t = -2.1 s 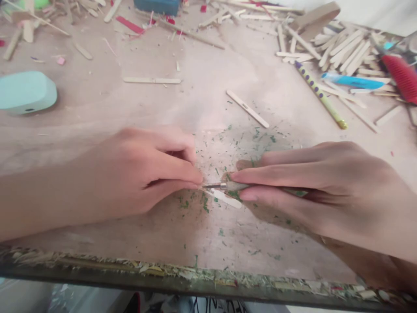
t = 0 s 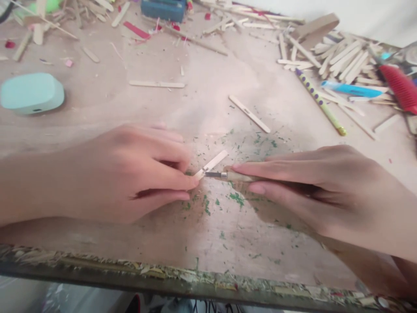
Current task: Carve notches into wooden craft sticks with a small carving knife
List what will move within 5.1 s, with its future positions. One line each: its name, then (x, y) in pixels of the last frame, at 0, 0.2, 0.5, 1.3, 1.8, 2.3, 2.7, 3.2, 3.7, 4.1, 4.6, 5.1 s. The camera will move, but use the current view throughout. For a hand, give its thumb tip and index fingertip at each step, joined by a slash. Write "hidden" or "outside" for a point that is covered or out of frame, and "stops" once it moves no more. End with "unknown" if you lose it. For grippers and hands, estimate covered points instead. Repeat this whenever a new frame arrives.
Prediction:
notched wooden craft stick: (210, 165) (209, 166) (209, 166) (209, 166) (208, 167) (208, 166) (209, 166) (215, 179) stops
right hand: (249, 180)/(227, 177) (249, 177)/(224, 178) (249, 180)/(223, 177) (247, 180)/(218, 172) (254, 180)/(229, 171) (249, 181)/(225, 178) (247, 180)/(222, 178) (256, 178)/(233, 177) (261, 180)/(236, 178) (252, 183)/(232, 184) (247, 184)/(228, 181) (248, 188)/(228, 185)

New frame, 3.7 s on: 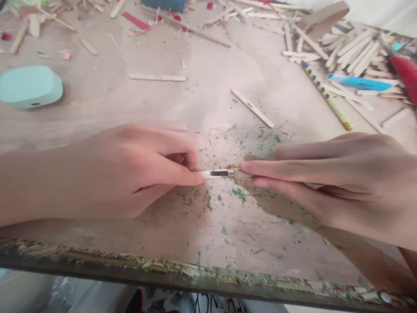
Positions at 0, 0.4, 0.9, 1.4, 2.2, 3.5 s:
left hand: (183, 162)/(201, 188) (197, 181)/(214, 177) (175, 163)/(193, 190) (174, 163)/(197, 186) (177, 161)/(193, 187) (186, 166)/(196, 186)
right hand: (264, 176)/(239, 173) (255, 178)/(234, 179) (250, 180)/(231, 176) (251, 184)/(231, 181) (253, 183)/(230, 176) (252, 182)/(230, 172)

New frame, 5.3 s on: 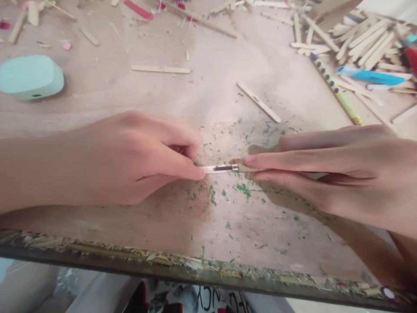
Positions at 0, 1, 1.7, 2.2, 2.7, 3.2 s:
small wooden-handled carving knife: (247, 169) (249, 174) (247, 171) (250, 176) (244, 175) (240, 176)
notched wooden craft stick: (218, 169) (218, 169) (218, 169) (214, 185) (204, 187) (205, 188)
left hand: (190, 157)/(200, 182) (183, 158)/(195, 179) (189, 164)/(196, 181) (165, 140)/(190, 175) (189, 147)/(200, 175) (192, 151)/(199, 174)
right hand: (257, 170)/(237, 165) (256, 179)/(238, 174) (252, 185)/(241, 172) (262, 174)/(251, 186) (241, 183)/(229, 181) (238, 187)/(226, 182)

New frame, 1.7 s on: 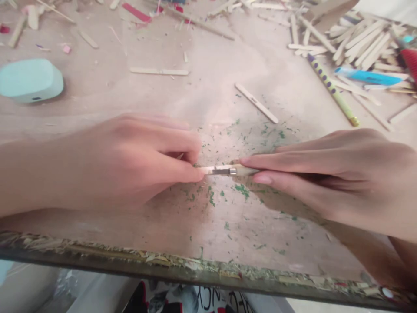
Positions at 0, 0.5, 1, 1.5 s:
notched wooden craft stick: (216, 170) (213, 186) (203, 188) (203, 189)
left hand: (187, 165)/(194, 181) (164, 141)/(189, 175) (187, 148)/(199, 176) (190, 152)/(198, 174)
right hand: (250, 185)/(239, 172) (260, 174)/(249, 187) (240, 183)/(228, 181) (236, 187)/(224, 183)

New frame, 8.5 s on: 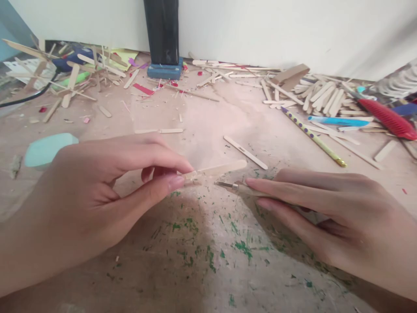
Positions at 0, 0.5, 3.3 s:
small wooden-handled carving knife: (246, 190) (244, 211) (253, 229)
notched wooden craft stick: (210, 172) (223, 213) (210, 150)
slotted wooden craft stick: (246, 152) (246, 152) (220, 173)
left hand: (170, 170)/(185, 180) (202, 220)/(196, 232) (205, 175)/(189, 174)
right hand: (263, 198)/(240, 188) (260, 212)/(246, 191) (259, 218)/(224, 221)

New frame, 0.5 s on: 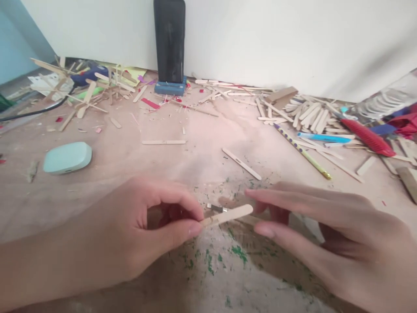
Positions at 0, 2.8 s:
small wooden-handled carving knife: (238, 217) (246, 231)
notched wooden craft stick: (220, 218) (209, 161)
slotted wooden craft stick: (242, 163) (218, 182)
left hand: (202, 224)/(195, 236) (205, 184)/(190, 182)
right hand: (252, 218)/(240, 199) (247, 218)/(221, 226)

